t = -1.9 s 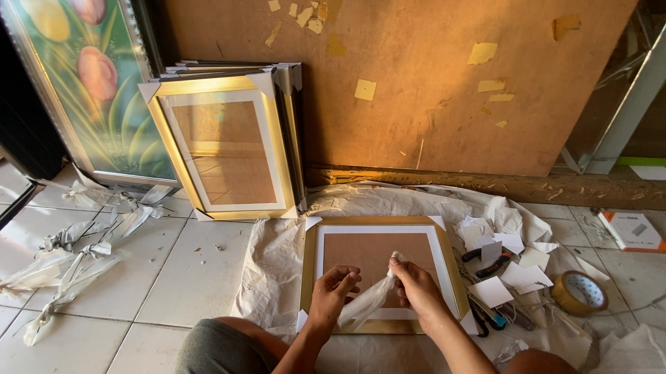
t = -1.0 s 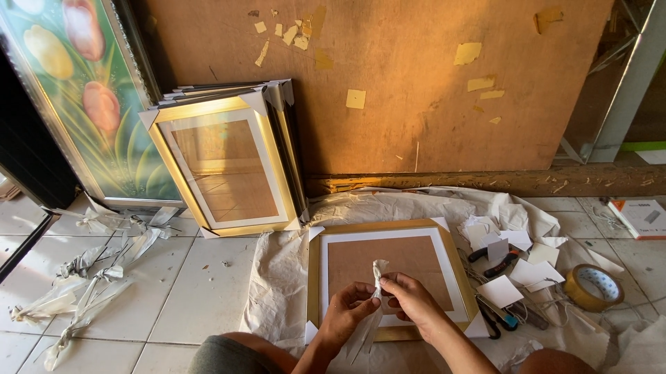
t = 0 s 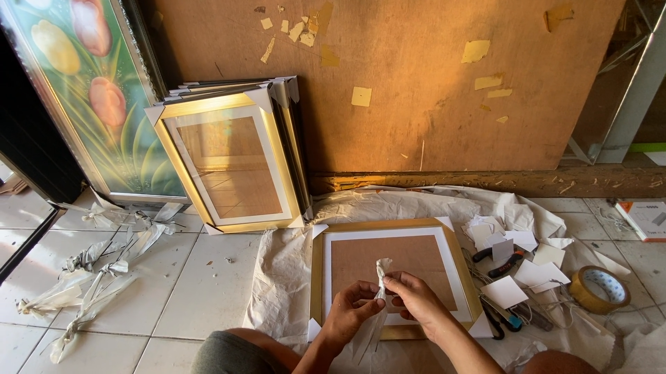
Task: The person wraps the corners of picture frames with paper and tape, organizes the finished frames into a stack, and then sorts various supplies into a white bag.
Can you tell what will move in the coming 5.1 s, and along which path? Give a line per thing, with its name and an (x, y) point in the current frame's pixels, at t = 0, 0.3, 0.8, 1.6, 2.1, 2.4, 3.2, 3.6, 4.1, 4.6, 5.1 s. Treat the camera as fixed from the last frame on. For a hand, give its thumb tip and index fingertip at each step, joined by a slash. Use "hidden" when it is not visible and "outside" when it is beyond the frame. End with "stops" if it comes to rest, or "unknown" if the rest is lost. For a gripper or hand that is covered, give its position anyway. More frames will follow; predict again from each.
knotted clear plastic strip: (377, 301) (380, 285) hidden hidden hidden hidden hidden hidden hidden hidden hidden
gold picture frame with white corners: (391, 276) (391, 276) (394, 276) (391, 261) (263, 215) (227, 193) (232, 169) (228, 168) (221, 179) (254, 177) (362, 241)
stack of gold picture frames: (232, 158) (232, 158) (232, 158) (232, 158) (232, 158) (232, 158) (232, 158) (216, 93) (209, 110) (233, 88) (356, 150)
left hand: (383, 302)/(380, 294) (362, 280)/(371, 281) (292, 278)/(308, 273) (324, 274)/(314, 274) (209, 198)/(213, 196) (121, 138)/(120, 170) (178, 127)/(186, 132) (174, 138)/(174, 133) (143, 140)/(171, 126) (143, 113)/(151, 92) (277, 176)/(277, 147)
right hand: (385, 279)/(380, 282) (382, 266)/(384, 268) (302, 268)/(313, 238) (453, 244)/(447, 249) (305, 142)/(337, 129) (252, 138)/(296, 131) (249, 124)/(301, 105) (243, 129)/(254, 105) (240, 148)/(254, 117) (305, 137)/(311, 99) (433, 207)/(432, 166)

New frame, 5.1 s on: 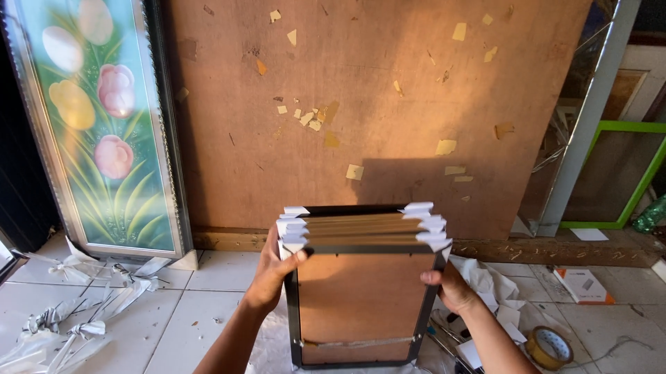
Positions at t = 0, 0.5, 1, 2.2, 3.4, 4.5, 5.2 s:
gold picture frame with white corners: (360, 305) (373, 322) (375, 326) (357, 253) (348, 229) (341, 233) (341, 233)
stack of gold picture frames: (360, 225) (373, 238) (371, 248) (362, 188) (351, 166) (344, 158) (344, 158)
left hand: (307, 253)/(300, 223) (270, 256)/(299, 223) (271, 273)/(297, 231) (301, 223)/(302, 213) (298, 181)/(305, 193) outside (497, 373)/(490, 371)
right hand: (424, 278)/(417, 239) (465, 282)/(450, 264) (482, 272)/(450, 255) (438, 224)/(429, 215) (400, 191)/(399, 193) outside outside

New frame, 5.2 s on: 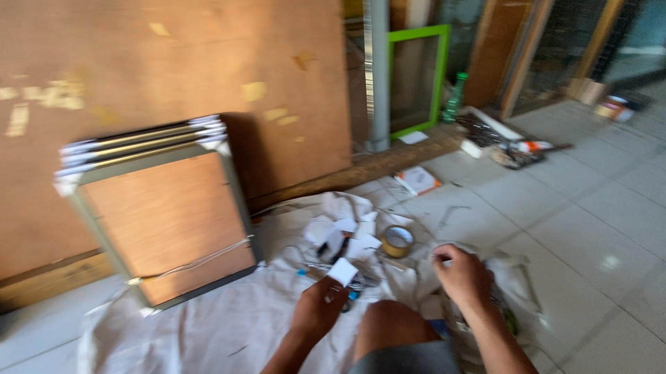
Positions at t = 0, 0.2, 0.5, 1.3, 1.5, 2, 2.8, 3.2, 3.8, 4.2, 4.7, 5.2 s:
white cloth bag: (494, 301) (494, 301) (498, 294) (254, 284) (224, 314) (217, 321) (217, 321) (237, 326) (221, 309) stops
blue packet with yellow flowers: (439, 328) (439, 328) (439, 328) hidden hidden hidden (321, 268) (214, 264) (223, 300) stops
bunch of white paper pieces: (321, 230) (321, 230) (321, 230) (321, 230) (321, 230) (321, 230) (321, 230) (321, 230) (321, 230) (311, 228) (309, 225) (264, 308)
left hand: (346, 292)/(343, 291) (440, 284)/(410, 272) (434, 270)/(431, 277) (181, 282)/(200, 281) (150, 343)/(143, 358) (344, 213)/(359, 244) (287, 253)/(283, 252) (183, 299)/(156, 287) (249, 306)/(251, 302) (287, 315)/(282, 286) (286, 308)/(266, 275) (249, 302)/(275, 283)
right hand: (436, 261)/(434, 257) (501, 299)/(545, 291) (546, 302)/(537, 299) (309, 229)/(312, 229) (281, 251)/(287, 257) (412, 329)/(435, 300) (295, 256)/(308, 257) (197, 259)/(208, 246) (317, 231)/(315, 225) (314, 234)/(298, 205) (303, 236)/(307, 224) (248, 308)/(258, 288)

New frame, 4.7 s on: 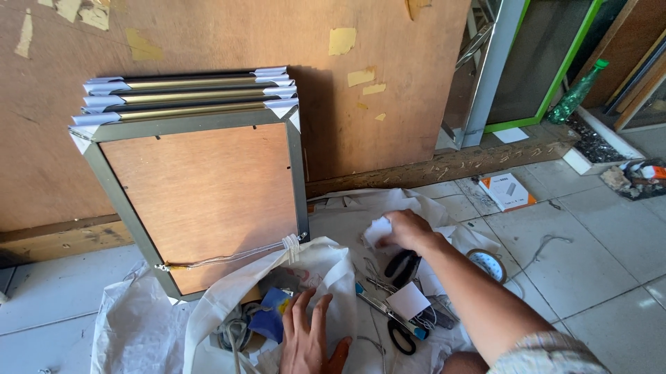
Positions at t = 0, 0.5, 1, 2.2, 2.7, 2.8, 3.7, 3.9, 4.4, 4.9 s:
bunch of white paper pieces: (379, 232) (336, 359) (288, 282) (311, 287) stops
bunch of white paper cards: (432, 278) (432, 278) (432, 278) (430, 263) (432, 258) (392, 271) (296, 285) (328, 291) (301, 266) (305, 275)
white square card: (408, 301) (408, 301) (408, 301) (408, 301) (408, 301) (408, 301) (369, 267) (329, 287) (301, 266) hidden
left hand: (349, 344)/(329, 296) (330, 370)/(356, 330) outside/(318, 357) (334, 333)/(338, 319) (335, 337)/(335, 321) (346, 336)/(334, 300) (287, 302)/(286, 290) (301, 306)/(311, 300) (239, 310)/(248, 268) (355, 353)/(362, 350)
right hand: (376, 249)/(380, 232) outside/(329, 327) (291, 306)/(294, 277) (444, 266)/(447, 245) (441, 263)/(446, 252) (403, 276)/(403, 261) (383, 273)/(381, 267) (328, 287)/(336, 289) (296, 305)/(284, 280) (370, 250)/(367, 232)

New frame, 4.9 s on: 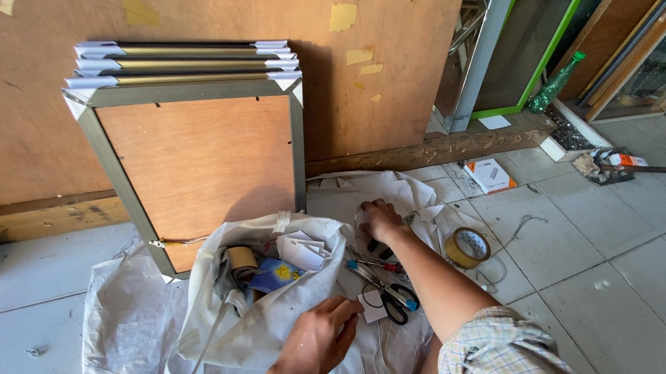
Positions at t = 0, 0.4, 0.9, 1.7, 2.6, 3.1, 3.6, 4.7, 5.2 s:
white cloth bag: (260, 291) (260, 291) (260, 291) (260, 291) (260, 291) (260, 291) (260, 291) (262, 288) (275, 301)
small white square card: (373, 305) (373, 305) (368, 293) (285, 277) (285, 277) (285, 277) (285, 277) hidden hidden
jagged white paper scrap: (362, 216) (363, 264) (366, 291) (273, 282) (273, 282) (273, 282) (273, 282) hidden hidden
bunch of hand tools (pliers, scissors, cutter): (386, 285) (386, 285) (386, 285) (394, 280) (393, 292) (391, 292) (459, 242) (242, 265) (246, 288)
left hand: (354, 318)/(361, 315) (353, 319)/(359, 310) (302, 335)/(309, 326) (410, 337)/(395, 331) (394, 326)/(383, 296) (398, 326)/(366, 306) (341, 283)/(341, 255) (165, 239)/(195, 254) (171, 266)/(176, 273)
right hand: (363, 226)/(359, 210) (358, 275)/(361, 277) (368, 309)/(367, 293) (389, 233)/(428, 231) (380, 305)/(400, 275) (392, 307)/(400, 300) (443, 231)/(454, 225) (251, 282)/(252, 264) (322, 223)/(336, 198)

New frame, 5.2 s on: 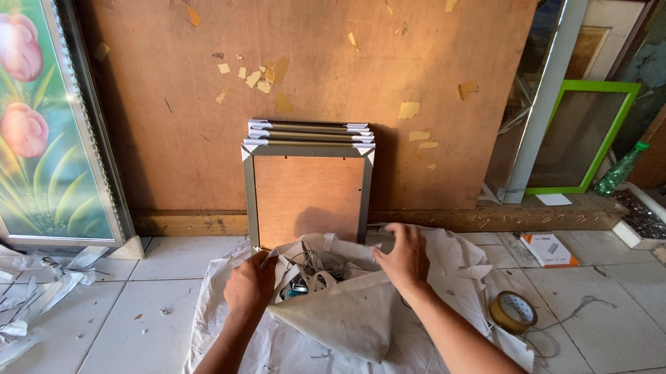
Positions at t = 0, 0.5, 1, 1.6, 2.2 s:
roll of brown tape: (512, 312) (512, 312) (518, 313) (408, 241) (322, 337)
left hand: (274, 253)/(273, 262) (269, 261)/(259, 264) (418, 290)/(411, 266) (386, 358)/(401, 312) (297, 343)/(311, 340)
right hand: (374, 249)/(387, 232) (415, 208)/(401, 223) (508, 325)/(509, 314) (419, 254)/(415, 244) (361, 239)/(354, 256)

